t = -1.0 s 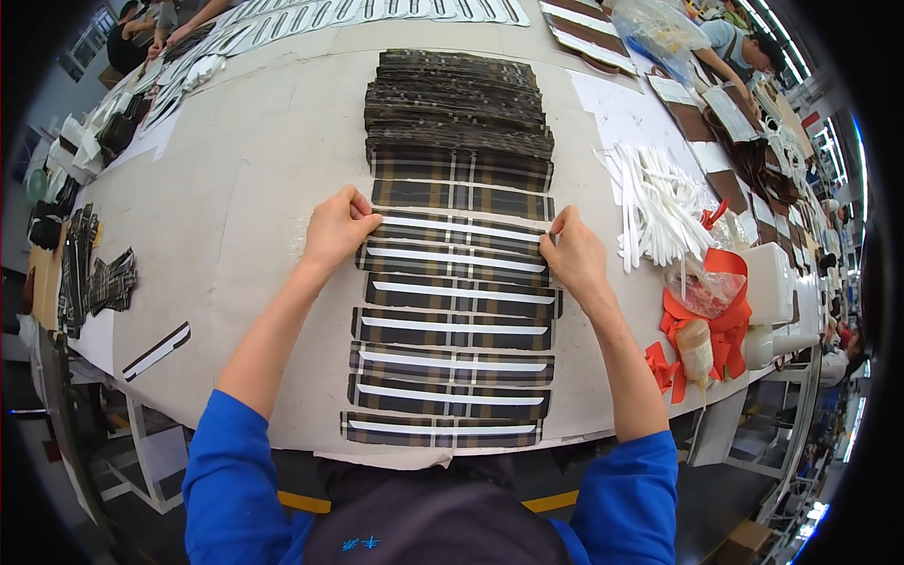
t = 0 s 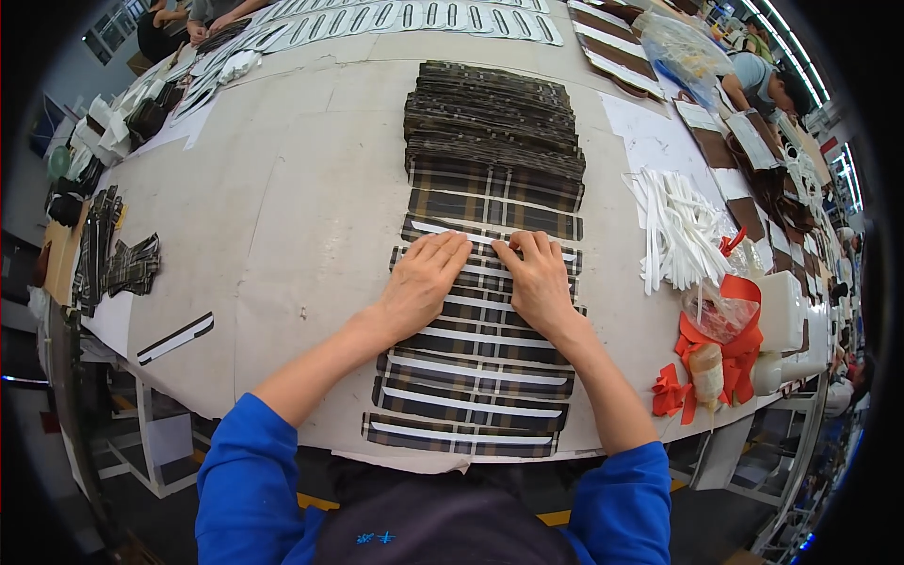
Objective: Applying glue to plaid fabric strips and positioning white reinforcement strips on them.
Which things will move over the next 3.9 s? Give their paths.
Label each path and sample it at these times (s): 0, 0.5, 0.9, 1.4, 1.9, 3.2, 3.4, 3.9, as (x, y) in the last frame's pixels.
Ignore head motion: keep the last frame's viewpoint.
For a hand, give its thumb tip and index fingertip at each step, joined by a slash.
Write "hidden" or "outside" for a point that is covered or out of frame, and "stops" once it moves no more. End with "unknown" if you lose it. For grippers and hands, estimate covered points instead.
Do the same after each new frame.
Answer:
white reinforcement strip: hidden hidden hidden hidden (644, 295) (586, 302) (529, 294) (513, 277)
left hand: (436, 271)/(465, 241) (402, 261)/(427, 236) (399, 252)/(420, 231) (406, 253)/(420, 242) (527, 326)/(533, 320) (591, 289)/(598, 290) (516, 259)/(524, 266) (436, 260)/(452, 260)
right hand: (523, 270)/(501, 245) (526, 271)/(503, 246) (592, 269)/(588, 256) (659, 247)/(660, 250) (650, 293)/(645, 294) (606, 345)/(593, 347) (576, 345)/(564, 351) (603, 284)/(589, 277)

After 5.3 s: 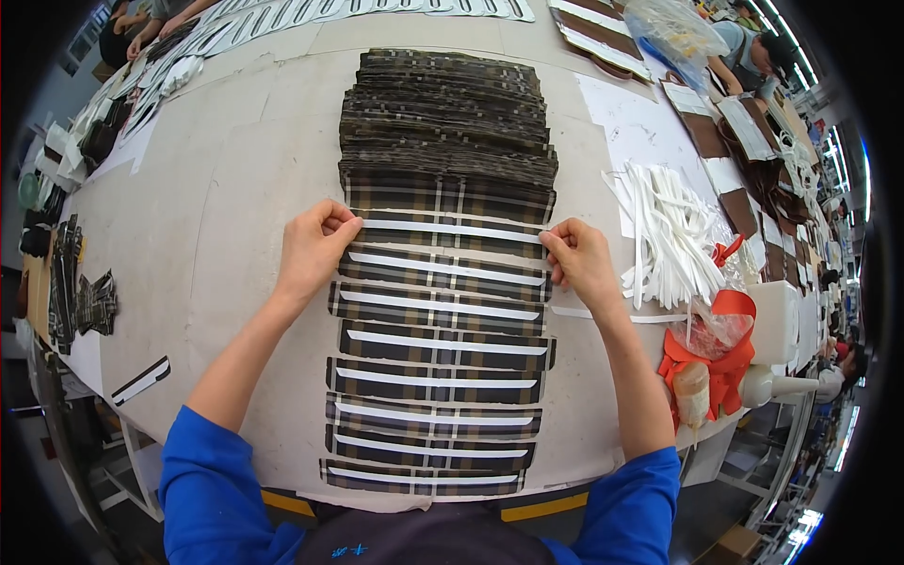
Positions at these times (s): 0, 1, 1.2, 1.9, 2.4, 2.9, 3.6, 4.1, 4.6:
right hand: (543, 235)/(548, 244) (543, 235)/(550, 242) (542, 233)/(550, 240) (540, 231)/(553, 237) (490, 251)/(466, 230) (485, 250)/(469, 232) (615, 417)/(618, 415) (526, 468)/(534, 468) (517, 478)/(527, 478)

